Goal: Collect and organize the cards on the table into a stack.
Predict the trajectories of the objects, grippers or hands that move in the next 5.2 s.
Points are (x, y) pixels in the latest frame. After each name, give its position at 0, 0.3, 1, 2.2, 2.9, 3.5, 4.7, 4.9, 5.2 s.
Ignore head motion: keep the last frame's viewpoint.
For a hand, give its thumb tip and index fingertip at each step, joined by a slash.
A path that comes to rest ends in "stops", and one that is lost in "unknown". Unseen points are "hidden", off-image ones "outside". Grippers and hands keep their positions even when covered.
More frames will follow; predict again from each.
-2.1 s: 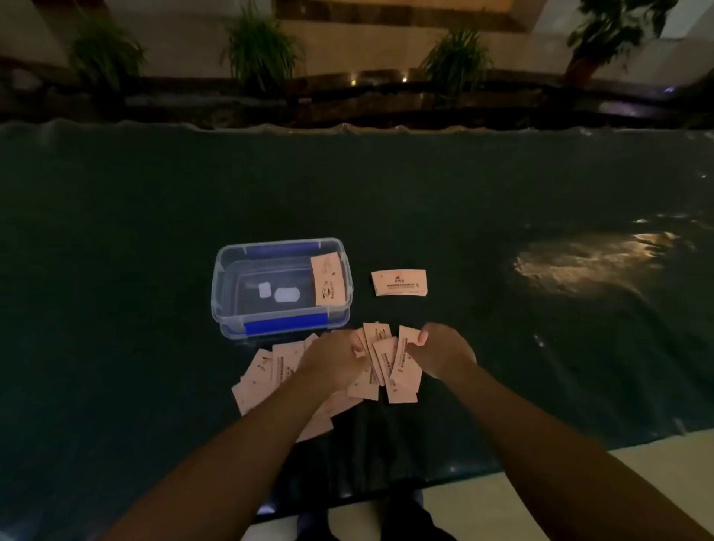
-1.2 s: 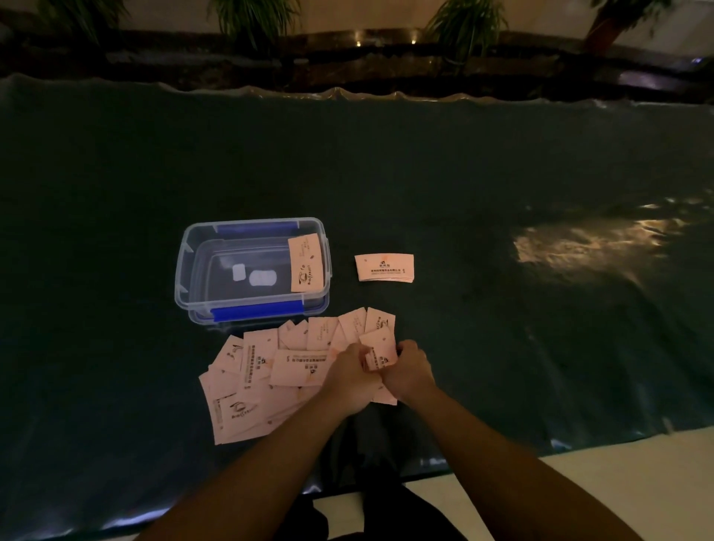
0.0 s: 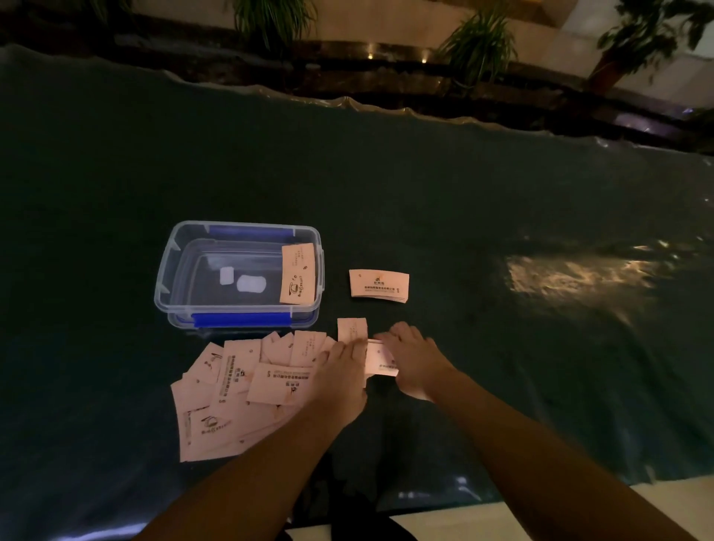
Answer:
bunch of pink cards: (382, 358) (372, 366) (382, 358) (355, 332) (360, 362) (352, 360) (343, 354) (347, 354) (360, 362)
left hand: (362, 385)/(363, 334) (338, 368)/(338, 329) (327, 373)/(328, 325) (326, 376)/(335, 346) (306, 380)/(267, 337) (290, 420)/(315, 352) (333, 387)/(325, 368) (335, 388)/(330, 370) (306, 383)/(317, 338)
right hand: (402, 380)/(376, 332) (396, 380)/(367, 335) (386, 350)/(389, 341) (347, 357)/(368, 324) (342, 380)/(362, 361) (330, 372)/(348, 358) (324, 359)/(342, 347) (327, 358)/(345, 349) (344, 358)/(361, 346)

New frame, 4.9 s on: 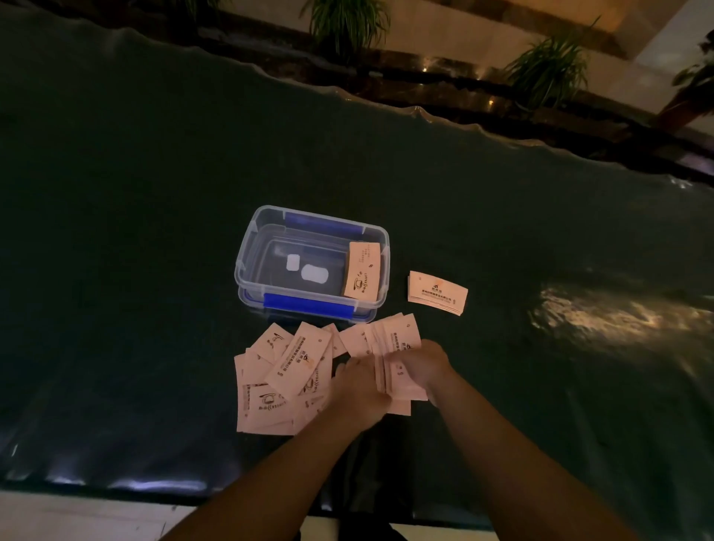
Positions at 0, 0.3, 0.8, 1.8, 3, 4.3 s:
bunch of pink cards: (399, 357) (412, 367) (425, 375) (406, 413) (384, 392) (376, 376)
left hand: (386, 388)/(381, 369) (359, 378)/(373, 336) (368, 366)/(373, 335) (364, 419)/(360, 371) (324, 378)/(305, 345) (330, 382)/(325, 349)
right hand: (381, 357)/(397, 351) (398, 359)/(413, 351) (415, 368)/(420, 362) (397, 404)/(401, 400) (369, 390)/(387, 365) (363, 378)/(366, 363)

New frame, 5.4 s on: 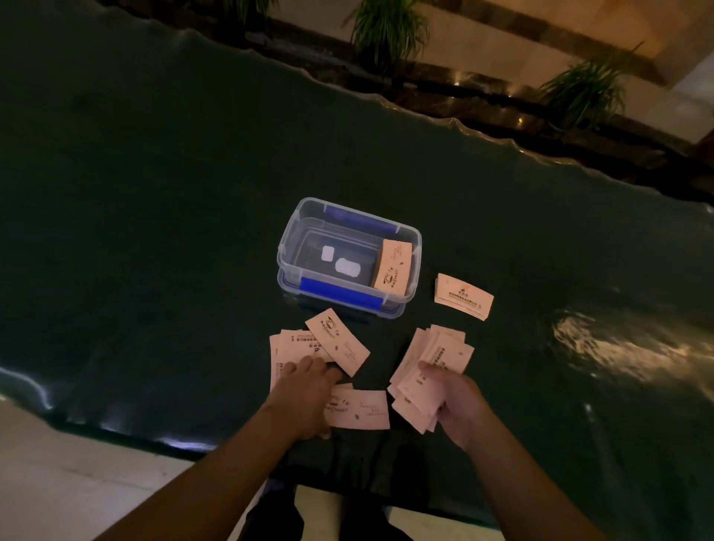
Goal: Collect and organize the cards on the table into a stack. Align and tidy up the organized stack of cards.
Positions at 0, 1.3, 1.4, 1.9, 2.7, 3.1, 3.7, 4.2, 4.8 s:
bunch of pink cards: (428, 375) (411, 376) (406, 375) (395, 373) (348, 370) (359, 377) (442, 352) (495, 283) (485, 289)
left hand: (329, 430)/(343, 372) (333, 369)/(354, 325) (321, 366)/(347, 319) (311, 376)/(311, 327) (317, 370)/(299, 355) (353, 338)/(357, 360) (457, 337)/(446, 330) (495, 271)/(497, 267) (496, 285)/(478, 299)
right hand: (417, 370)/(426, 358) (403, 372)/(411, 354) (398, 370)/(406, 352) (384, 371)/(391, 352) (345, 370)/(347, 352) (359, 365)/(348, 356) (452, 353)/(446, 322) (542, 293)/(519, 290) (497, 282)/(516, 285)

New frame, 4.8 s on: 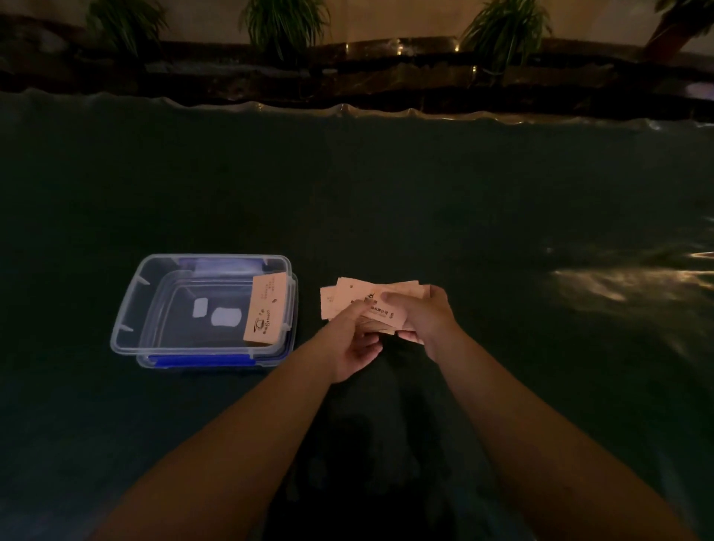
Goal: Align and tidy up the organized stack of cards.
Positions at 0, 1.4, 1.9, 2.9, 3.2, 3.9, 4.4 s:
bunch of pink cards: (374, 306) (372, 336) (366, 389) (321, 392) (323, 394) (325, 399) (313, 405)
left hand: (377, 302)/(369, 318) (366, 329)/(343, 313) (373, 378)/(350, 344) (338, 447)/(307, 337) (344, 448)/(314, 341) (341, 444)/(309, 342) (335, 444)/(300, 348)
right hand: (382, 296)/(416, 286) (393, 337)/(403, 326) (366, 429)/(354, 385) (310, 441)/(340, 353) (307, 441)/(341, 353) (313, 437)/(331, 365) (288, 455)/(328, 354)

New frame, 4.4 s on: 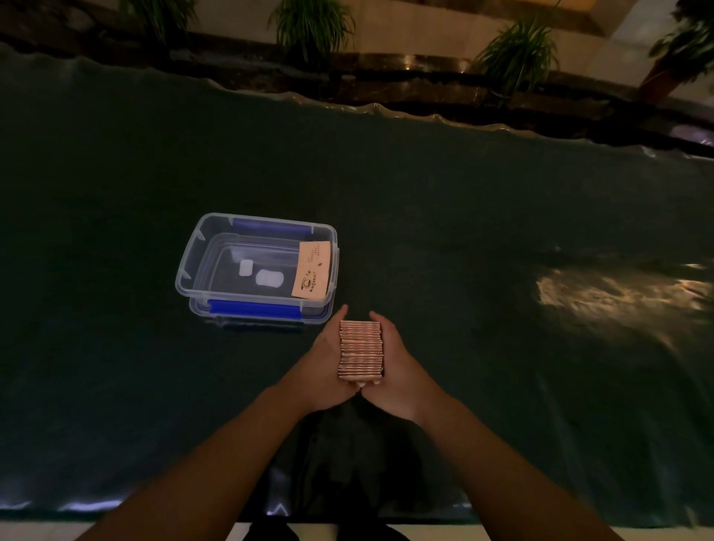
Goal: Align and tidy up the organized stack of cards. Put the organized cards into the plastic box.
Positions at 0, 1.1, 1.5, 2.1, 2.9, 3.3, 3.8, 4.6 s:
bunch of pink cards: (360, 350) (368, 352) (370, 358) (385, 346) (372, 361) stops
left hand: (379, 384)/(351, 301) (370, 381)/(365, 320) (373, 390)/(370, 329) (370, 386)/(356, 322) (361, 397)/(340, 318) (360, 394)/(343, 329) (364, 395)/(347, 332) (361, 395)/(345, 336)
right hand: (341, 387)/(371, 310) (376, 375)/(383, 333) (387, 347)/(396, 309) (391, 396)/(409, 338) (385, 396)/(418, 327) (385, 393)/(408, 338) (383, 391)/(403, 340) (382, 394)/(395, 337)

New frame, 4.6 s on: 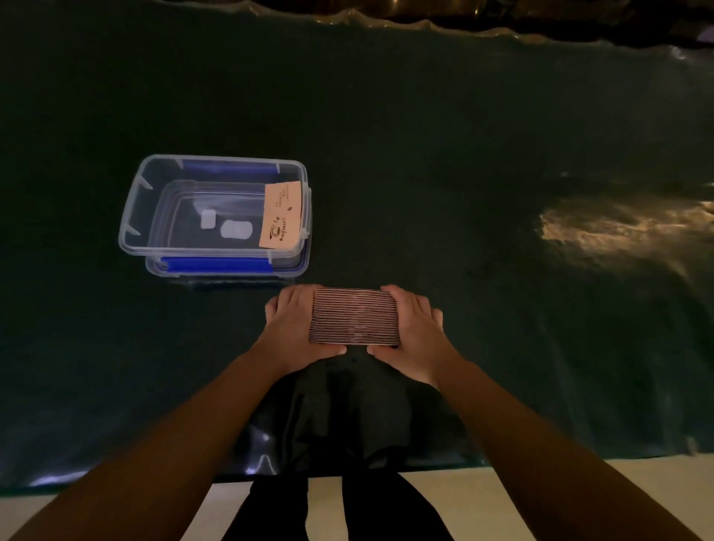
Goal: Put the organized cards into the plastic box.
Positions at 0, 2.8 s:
bunch of pink cards: (354, 317) (218, 214)
left hand: (346, 350)/(326, 288) (214, 199)/(217, 195)
right hand: (368, 347)/(381, 285) (215, 214)/(215, 219)

